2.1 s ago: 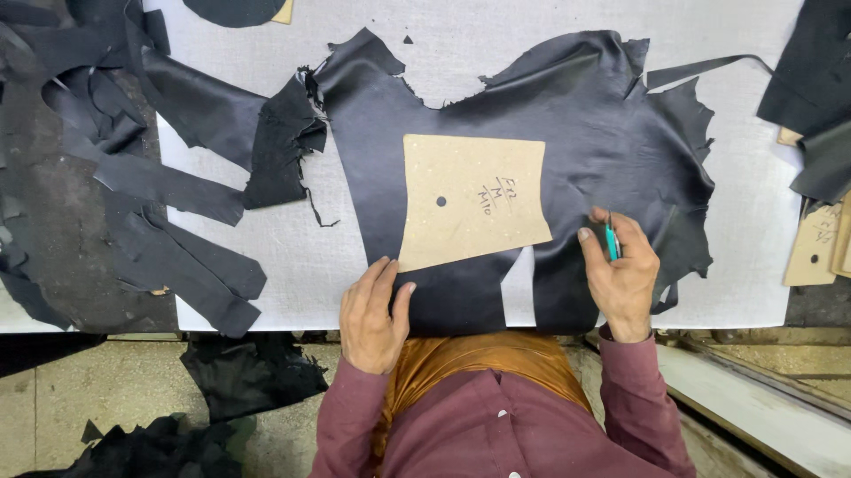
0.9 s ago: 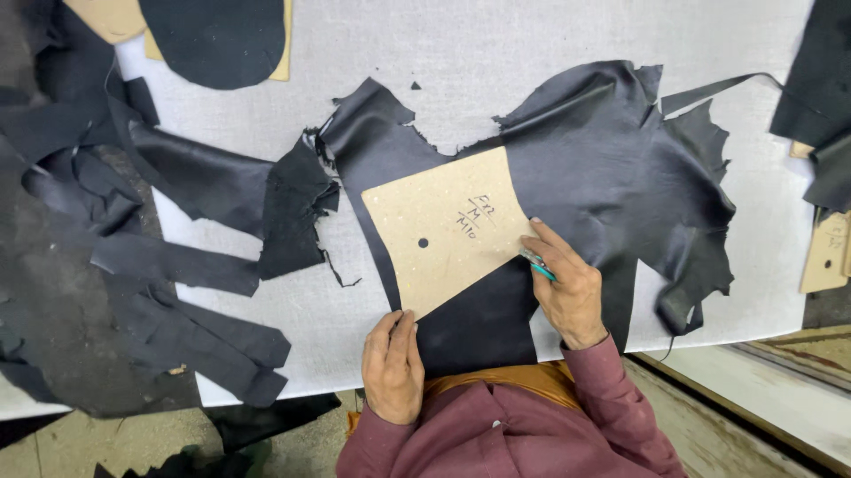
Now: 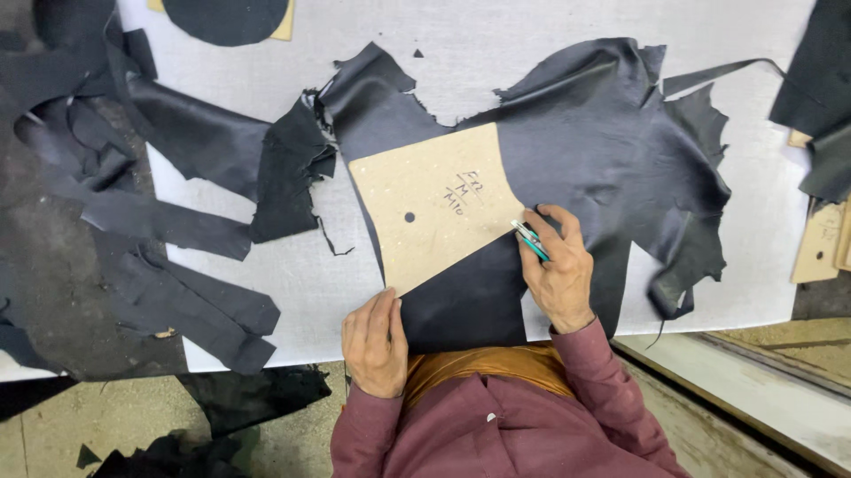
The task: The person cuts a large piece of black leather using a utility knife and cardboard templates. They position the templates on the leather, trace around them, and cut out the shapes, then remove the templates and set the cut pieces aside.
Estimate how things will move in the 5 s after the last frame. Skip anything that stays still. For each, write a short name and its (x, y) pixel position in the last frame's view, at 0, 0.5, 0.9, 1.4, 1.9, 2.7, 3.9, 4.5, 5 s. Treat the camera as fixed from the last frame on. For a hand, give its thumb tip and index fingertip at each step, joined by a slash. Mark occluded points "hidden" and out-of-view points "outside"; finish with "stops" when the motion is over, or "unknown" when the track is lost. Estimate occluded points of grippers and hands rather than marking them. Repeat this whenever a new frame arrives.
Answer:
cardboard template marked Fx2 M M10: (433, 203) (434, 198) (443, 208) (372, 317) (385, 302) (440, 203) (430, 204) (435, 206) (443, 205)
teal utility knife: (531, 240) (532, 237) (531, 235) (463, 444) (474, 430) (535, 238) (538, 231) (539, 231) (581, 252)
left hand: (395, 303)/(389, 289) (397, 303)/(393, 286) (412, 300)/(406, 281) (418, 307)/(413, 283) (416, 309)/(415, 285) (401, 297)/(396, 280) (390, 302)/(380, 289) (392, 305)/(381, 287) (349, 323)/(335, 310)
right hand: (524, 237)/(528, 215) (525, 234)/(530, 210) (511, 231)/(530, 212) (448, 392)/(453, 381) (455, 386)/(461, 374) (526, 233)/(527, 214) (522, 219)/(529, 216) (525, 220)/(530, 217) (559, 247)/(569, 227)

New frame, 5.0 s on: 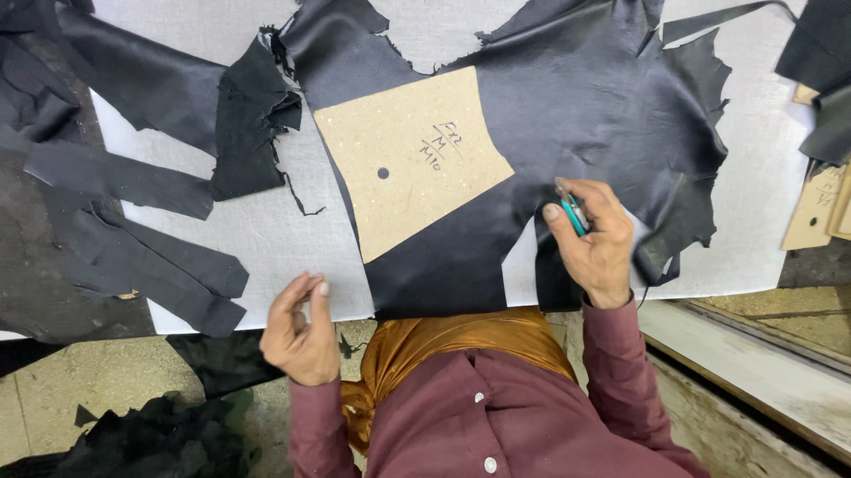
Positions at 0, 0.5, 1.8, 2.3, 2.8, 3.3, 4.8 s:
teal utility knife: (572, 212) (527, 240) (567, 175) (638, 160) (474, 111) (477, 117) (453, 103)
left hand: (322, 287)/(306, 274) (361, 239)/(363, 222) (380, 199)/(422, 150) (379, 203)/(420, 143) (431, 208)/(438, 120) (435, 206)/(443, 108) (470, 234)/(427, 164)
right hand: (548, 206)/(560, 184) (508, 242)/(514, 220) (503, 218)/(487, 200) (563, 191)/(543, 167) (479, 128)/(484, 106) (475, 144)/(472, 117) (385, 140)/(361, 121)

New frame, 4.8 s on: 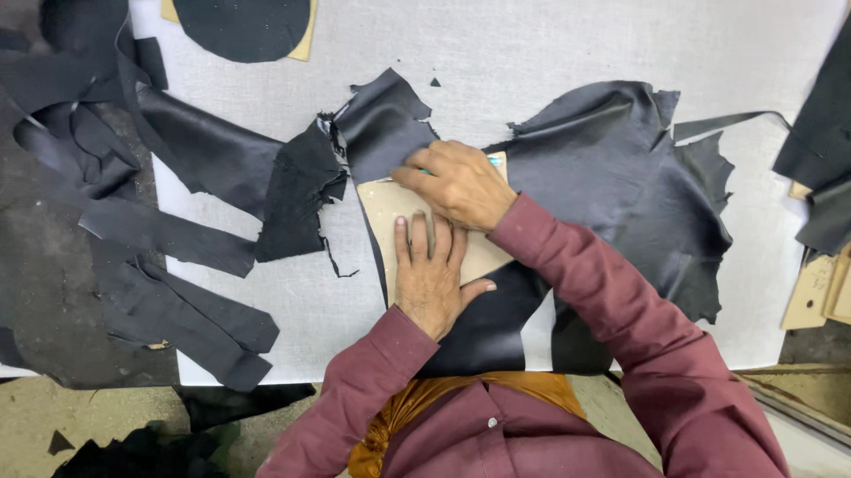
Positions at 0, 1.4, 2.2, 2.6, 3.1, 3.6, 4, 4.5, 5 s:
teal utility knife: (489, 162) (610, 259) (447, 249) (378, 244) (449, 429) (556, 341) (580, 277) (580, 268) (668, 237)
large ragged black leather hide: (572, 199) (572, 199) (572, 199) (572, 199) (572, 199) (572, 199) (572, 199) (617, 213) (606, 200)
left hand: (496, 281)/(458, 213) (478, 261)/(451, 202) (457, 175)/(507, 168) (446, 189)/(510, 169) (444, 182)/(513, 161) (459, 206)/(497, 176) (492, 195)/(511, 148) (530, 110)/(541, 96) (529, 261)/(528, 206)
right hand: (422, 192)/(401, 174) (594, 253)/(601, 236) (369, 226)/(375, 213) (383, 277)/(386, 251) (440, 405)/(452, 387) (546, 328)/(556, 316) (570, 273)/(580, 260) (574, 273)/(584, 259) (589, 251)/(581, 235)

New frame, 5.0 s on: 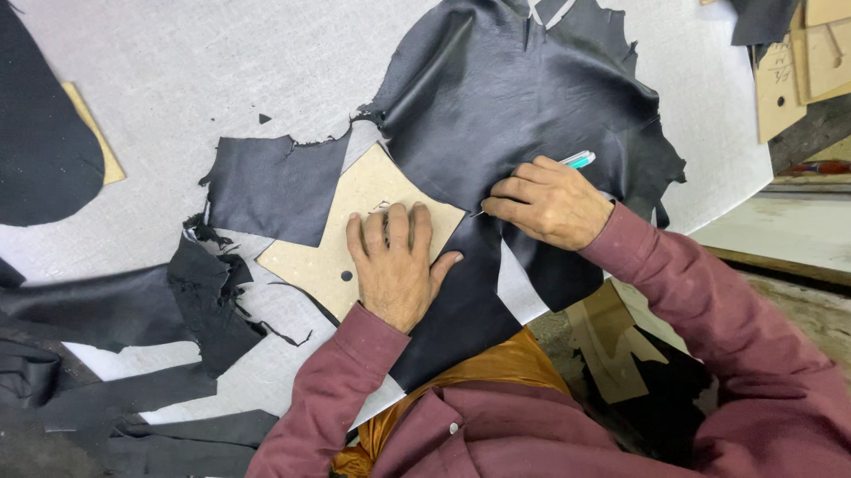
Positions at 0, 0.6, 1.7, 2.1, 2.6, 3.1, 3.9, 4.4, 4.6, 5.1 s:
cardboard template marked Fx2 M M10: (362, 226) (362, 226) (361, 254) (379, 252) (211, 137) (405, 230) (187, 73) (227, 85) (235, 111) (325, 197)
teal utility knife: (569, 163) (551, 142) (471, 260) (455, 270) (490, 288) (496, 297) (495, 301) (493, 280) (605, 231) (484, 266)
large ragged black leather hide: (512, 139) (512, 139) (512, 139) (512, 139) (512, 139) (512, 139) (512, 139) (539, 143) (533, 127) (542, 145)
four-sided black leather panel: hidden hidden hidden hidden (328, 302) (390, 157) (213, 233) (231, 234) (253, 274) (303, 291)
left hand: (456, 253)/(419, 207) (461, 258)/(418, 211) (341, 277)/(274, 242) (349, 259)/(297, 230) (181, 250)/(106, 233) (361, 241)/(319, 184) (178, 154)/(152, 112) (183, 151)/(154, 94) (199, 211)/(160, 157) (296, 249)/(267, 225)
right hand: (505, 215)/(486, 206) (503, 212)/(476, 206) (417, 261)/(420, 212) (425, 266)/(431, 219) (465, 274)/(478, 238) (471, 280)/(488, 245) (474, 281)/(488, 244) (468, 267)/(470, 248) (550, 230)/(545, 218) (479, 269)/(479, 241)

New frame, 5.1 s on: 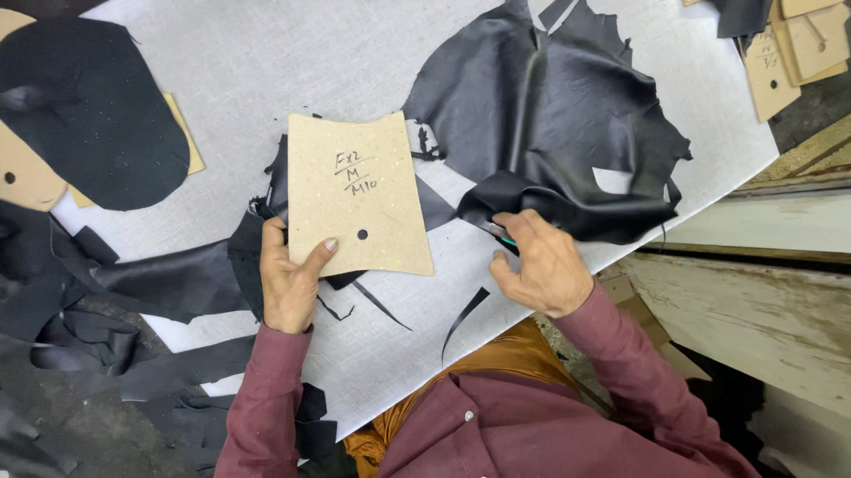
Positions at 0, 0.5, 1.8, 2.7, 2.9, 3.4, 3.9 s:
cardboard template marked Fx2 M M10: (355, 193) (366, 155) (294, 144) (154, 117) stops
teal utility knife: (507, 239) (468, 236) (509, 290) (493, 283) (493, 287) (503, 290) (501, 297)
large ragged black leather hide: (552, 126) (548, 130) (548, 130) (548, 130) (539, 120) (537, 128) (529, 156)
four-sided black leather panel: (340, 279) (285, 128) (202, 133) (150, 85) stops
left hand: (331, 242)/(305, 221) (330, 195)/(309, 157) (202, 209)/(194, 144) (356, 222)/(343, 191) (343, 198)/(338, 190) (425, 320)/(432, 295) (478, 354)/(477, 337)
right hand: (502, 243)/(500, 216) (465, 248)/(471, 226) (480, 292)/(484, 264) (469, 281)/(474, 253) (472, 285)/(476, 254) (482, 303)/(473, 267) (479, 320)/(463, 288)

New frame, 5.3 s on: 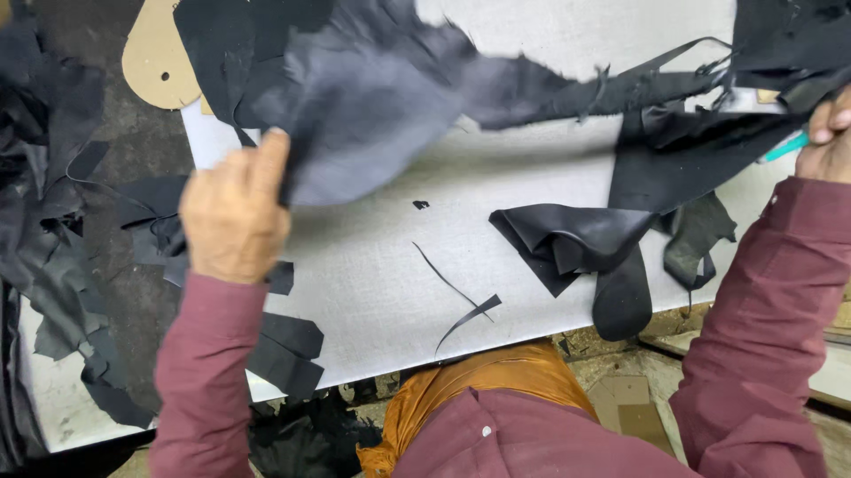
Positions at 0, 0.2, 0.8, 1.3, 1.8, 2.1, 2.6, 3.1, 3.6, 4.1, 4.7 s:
teal utility knife: (787, 146) (806, 188) (548, 230) (546, 206) (668, 171) (725, 106) (669, 181) (479, 294) (441, 306) (444, 376) (485, 359)
large ragged black leather hide: (652, 166) (656, 175) (629, 195) (625, 191) (625, 208) (612, 142) (618, 155) (599, 146) (596, 157) (601, 162) (589, 162)
thin black leather sliver: (445, 279) (445, 279) (445, 279) (445, 279) (445, 279) (445, 279) (445, 279) (445, 279) (421, 280) (432, 348) hidden
tapered black leather sliver: (468, 317) (468, 317) (468, 317) (468, 317) (468, 317) (468, 317) (468, 317) (468, 317) (425, 338) (447, 315) (447, 315)
left hand: (248, 184)/(268, 139) (354, 230)/(361, 205) (352, 282)/(365, 248) (297, 317)/(304, 290) (250, 307)/(237, 292) (236, 214)/(240, 190) (322, 261)/(333, 240) (320, 274)/(327, 253) (314, 294)/(320, 281) (319, 312)/(329, 294) (393, 326)/(367, 285)
right hand: outside outside (528, 214)/(531, 188) (533, 202)/(539, 177) (612, 160)/(614, 145) (695, 100)/(689, 82) (662, 171)/(664, 154) (458, 290)/(473, 282) (435, 309)/(445, 300) (437, 375)/(445, 365) (462, 362)/(458, 356)

